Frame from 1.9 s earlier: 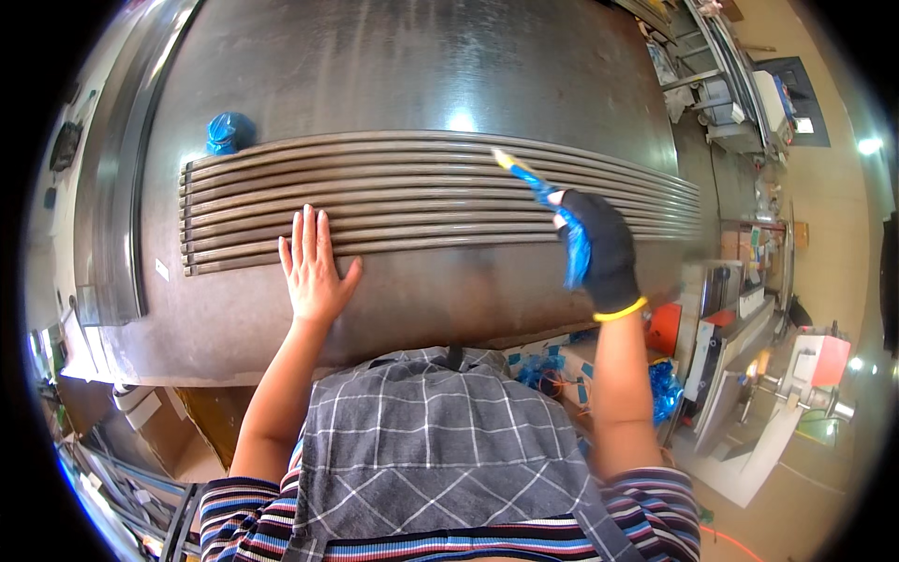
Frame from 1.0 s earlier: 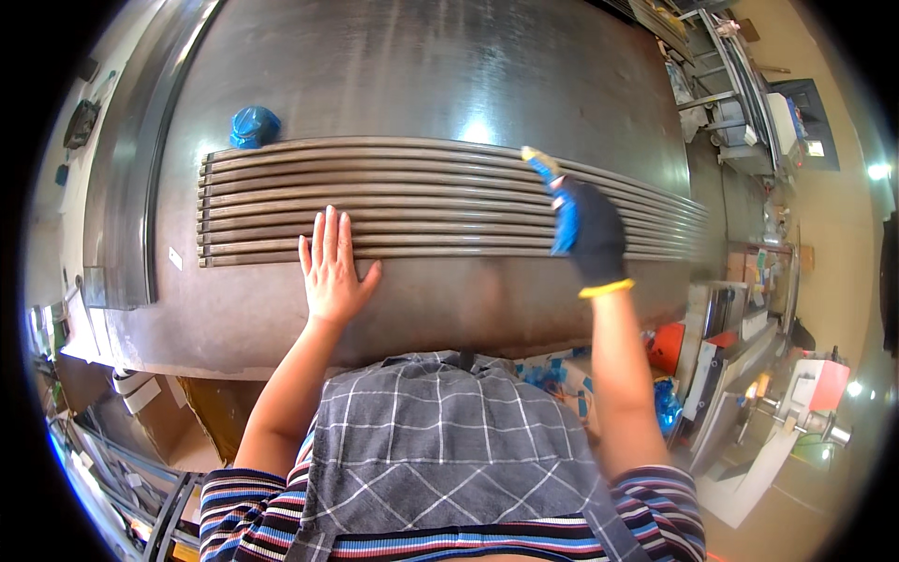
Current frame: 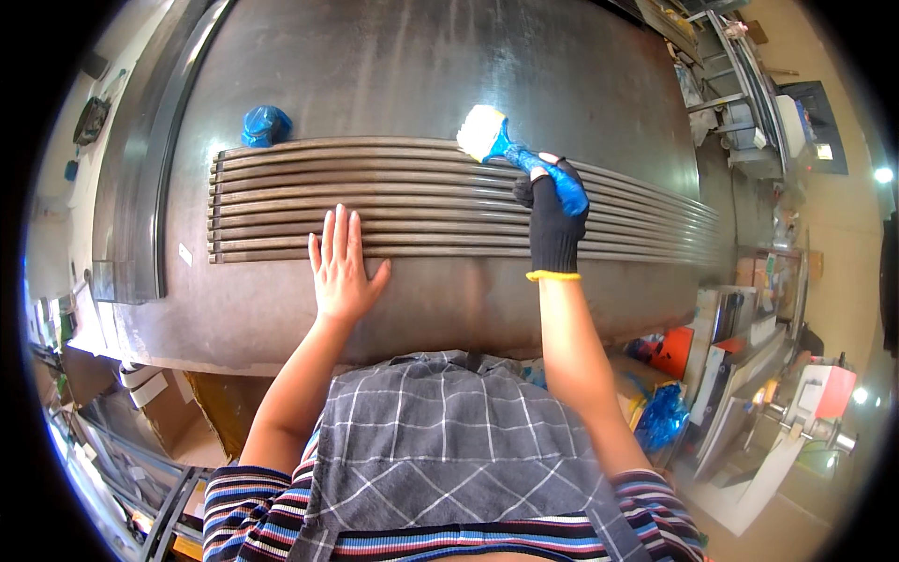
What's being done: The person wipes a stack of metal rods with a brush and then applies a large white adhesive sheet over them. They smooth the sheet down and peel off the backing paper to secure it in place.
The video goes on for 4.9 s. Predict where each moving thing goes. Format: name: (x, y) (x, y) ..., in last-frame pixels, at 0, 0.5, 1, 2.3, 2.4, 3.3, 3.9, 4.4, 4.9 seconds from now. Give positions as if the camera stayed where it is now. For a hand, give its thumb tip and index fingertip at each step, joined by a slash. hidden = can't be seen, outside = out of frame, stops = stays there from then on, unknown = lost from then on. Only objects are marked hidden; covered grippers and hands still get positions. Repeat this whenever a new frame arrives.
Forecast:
blue-handled paint brush: (523, 157) (546, 240) (528, 283) (581, 296) (611, 299) (547, 270) (521, 283) (586, 239) (544, 183)
right hand: (538, 170)/(538, 160) (576, 260)/(574, 247) (560, 293)/(559, 281) (603, 319)/(597, 307) (626, 321)/(619, 310) (564, 293)/(565, 282) (538, 304)/(532, 284) (587, 273)/(587, 255) (569, 201)/(566, 191)

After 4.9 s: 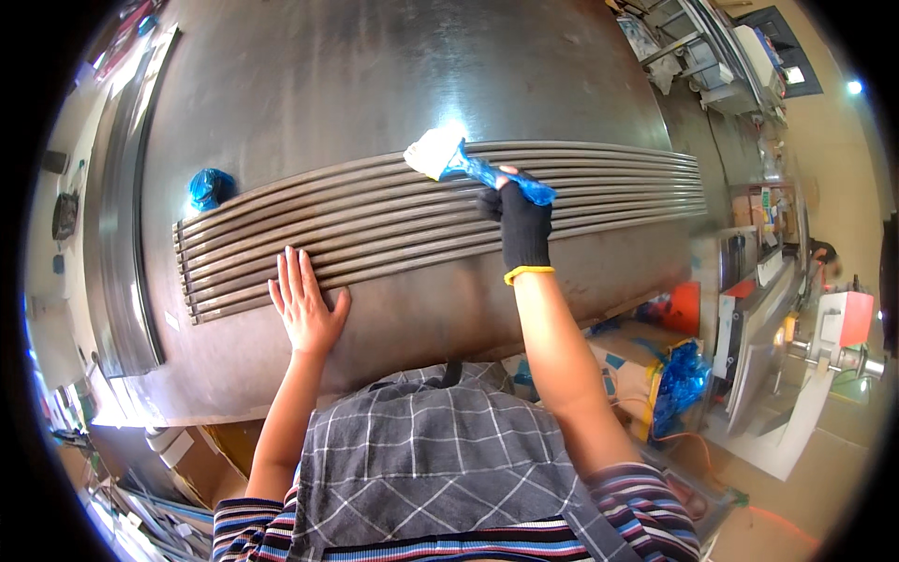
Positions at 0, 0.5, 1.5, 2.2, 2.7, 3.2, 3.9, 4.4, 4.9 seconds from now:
blue-handled paint brush: (478, 170) (528, 163) (683, 176) (682, 184) (680, 182) (639, 195) (687, 181) (635, 228) (679, 216)
left hand: (339, 291)/(301, 250) (326, 290)/(294, 253) (460, 286)/(434, 276) (465, 283)/(441, 272) unknown
right hand: (507, 182)/(504, 173) (560, 167)/(549, 170) (701, 189)/(696, 184) (696, 192)/(691, 185) (681, 192)/(681, 181) (643, 209)/(646, 196) (700, 189)/(697, 185) (642, 243)/(642, 227) (678, 230)/(679, 220)

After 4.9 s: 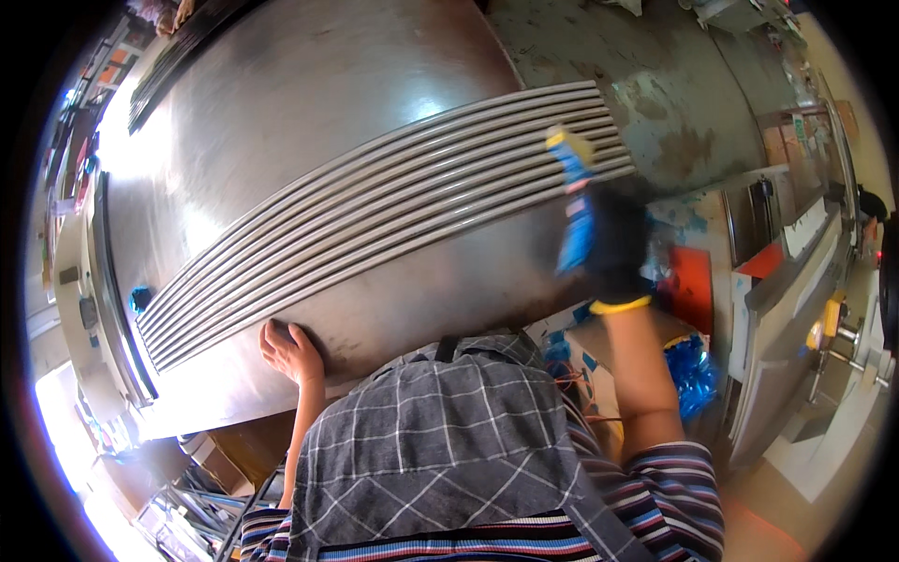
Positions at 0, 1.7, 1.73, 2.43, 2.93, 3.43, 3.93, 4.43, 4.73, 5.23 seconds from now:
blue-handled paint brush: (576, 188) (679, 221) (653, 208) (581, 221) (640, 143) (624, 124) (459, 169) (329, 230) (301, 234) (458, 267)
left hand: (292, 326)/(268, 321) (426, 324)/(433, 286) (436, 322)/(445, 281) (481, 307)/(477, 253) (489, 306)/(485, 252) (498, 301)/(492, 248) (421, 325)/(410, 284) (229, 362)/(202, 365) (218, 349)/(194, 354) (214, 344)/(191, 349)
right hand: (578, 214)/(579, 196) (692, 243)/(690, 235) (681, 238)/(679, 229) (596, 247)/(600, 226) (667, 158)/(661, 151) (659, 141)/(655, 136) (469, 188)/(466, 172) (343, 242)/(329, 230) (310, 250)/(302, 238) (467, 280)/(471, 268)

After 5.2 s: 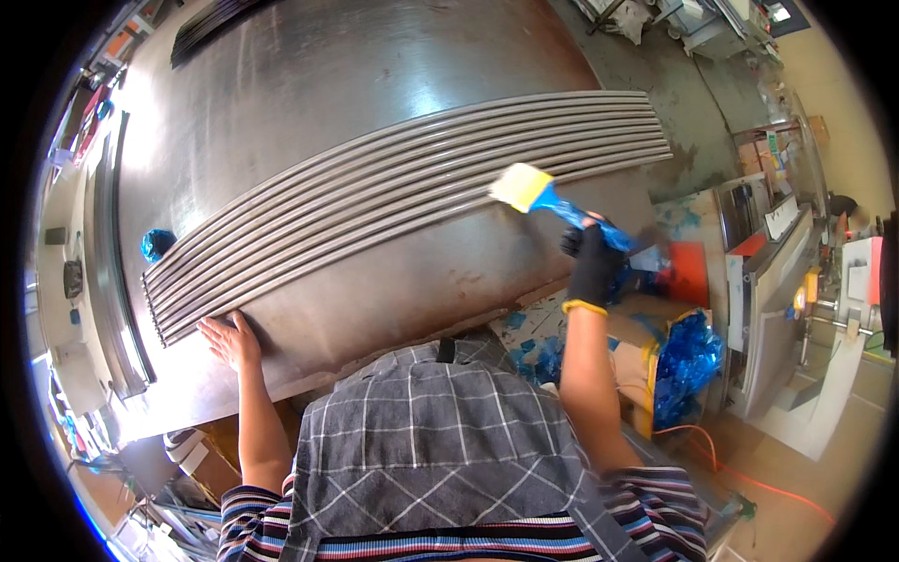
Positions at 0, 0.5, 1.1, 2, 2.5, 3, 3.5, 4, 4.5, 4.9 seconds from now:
blue-handled paint brush: (566, 211) (606, 219) (561, 206) (446, 288) (440, 249) (371, 264) (298, 277) (384, 146) (100, 287) (61, 285)
left hand: (233, 312)/(202, 317) (227, 313)/(196, 316) (229, 306)/(195, 310) (246, 303)/(211, 280) unknown
right hand: (577, 220)/(575, 214) (614, 231)/(605, 227) (557, 218)/(563, 202) (484, 299)/(480, 293) (458, 267)/(467, 254) (422, 262)/(425, 249) (339, 272)/(332, 257) (425, 149)/(429, 141) (122, 263)/(114, 252) (69, 271)/(68, 269)

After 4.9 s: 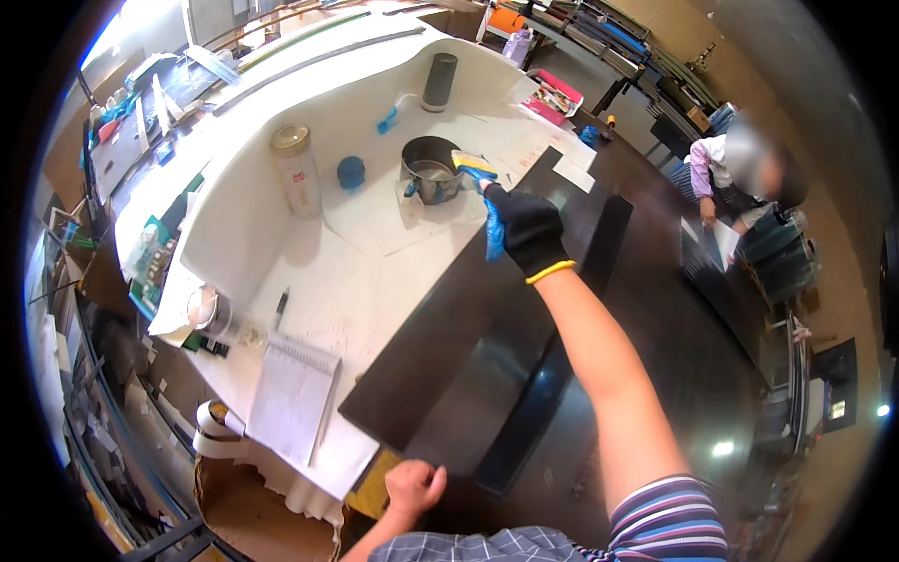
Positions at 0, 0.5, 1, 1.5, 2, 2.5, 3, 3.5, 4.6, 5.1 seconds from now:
blue-handled paint brush: (485, 190) (455, 176) (459, 179) (456, 163) (464, 158) (460, 170) stops
long dark glossy sheet: (471, 323) (471, 323) (471, 323) (471, 323) (471, 323) (471, 323) (471, 323) (471, 323) (458, 303) (479, 294)
left hand: (441, 469)/(427, 480) (443, 483)/(429, 487) (438, 470)/(429, 479) (435, 468)/(426, 476) (435, 471)/(427, 478) (433, 470)/(426, 479) (410, 463)/(406, 458) (398, 458)/(398, 450) (406, 435)/(411, 436) (437, 467)/(428, 466)
right hand: (497, 202)/(493, 193) (480, 208)/(470, 179) (501, 258)/(511, 237) (456, 190)/(476, 191) (459, 185)/(468, 190) (458, 187)/(490, 184) (527, 380)/(512, 380) (493, 443)/(478, 442) (472, 444)/(461, 457) (432, 426)/(428, 439)

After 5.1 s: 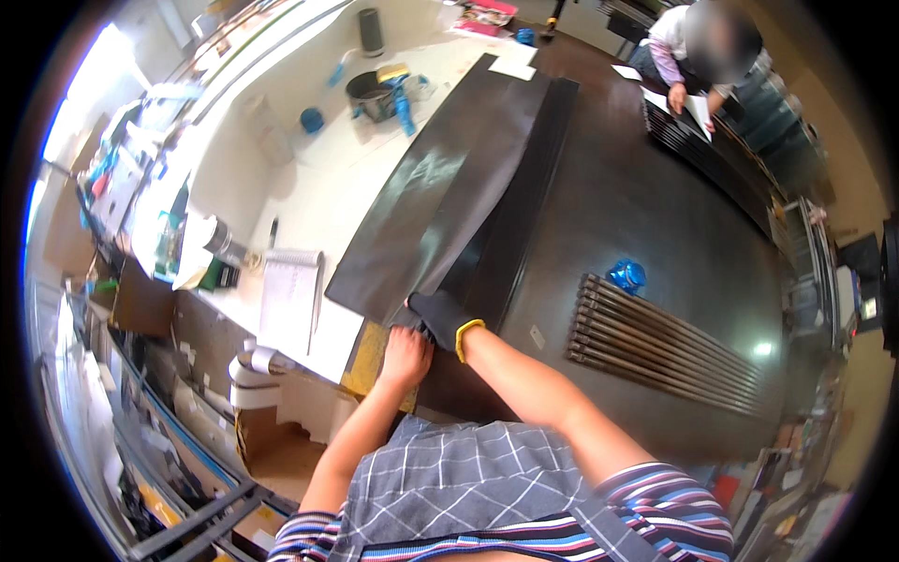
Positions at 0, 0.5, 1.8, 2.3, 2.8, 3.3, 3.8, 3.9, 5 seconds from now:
long dark glossy sheet: (442, 190) (442, 206) (465, 172) (633, 205) (702, 388) (665, 404) (652, 411) (653, 409) (669, 438)
small white paper slip: (513, 67) (513, 67) (512, 69) (751, 262) (820, 412) (749, 450) (745, 447) (745, 447) (737, 447)
left hand: (433, 347)/(424, 348) (438, 343)/(429, 338) (376, 227)/(407, 219) (523, 369)/(550, 318) (667, 410)/(678, 385) (622, 400)/(637, 387) (617, 421)/(622, 401) (626, 420)/(630, 403) (695, 432)/(701, 414)
right hand: (409, 296)/(412, 313) (409, 286)/(405, 296) (559, 229)/(548, 221) (631, 446)/(623, 423) (702, 460)/(700, 448) (640, 459)/(627, 462) (699, 479)/(697, 479) (716, 471)/(716, 471) (738, 438)/(742, 435)

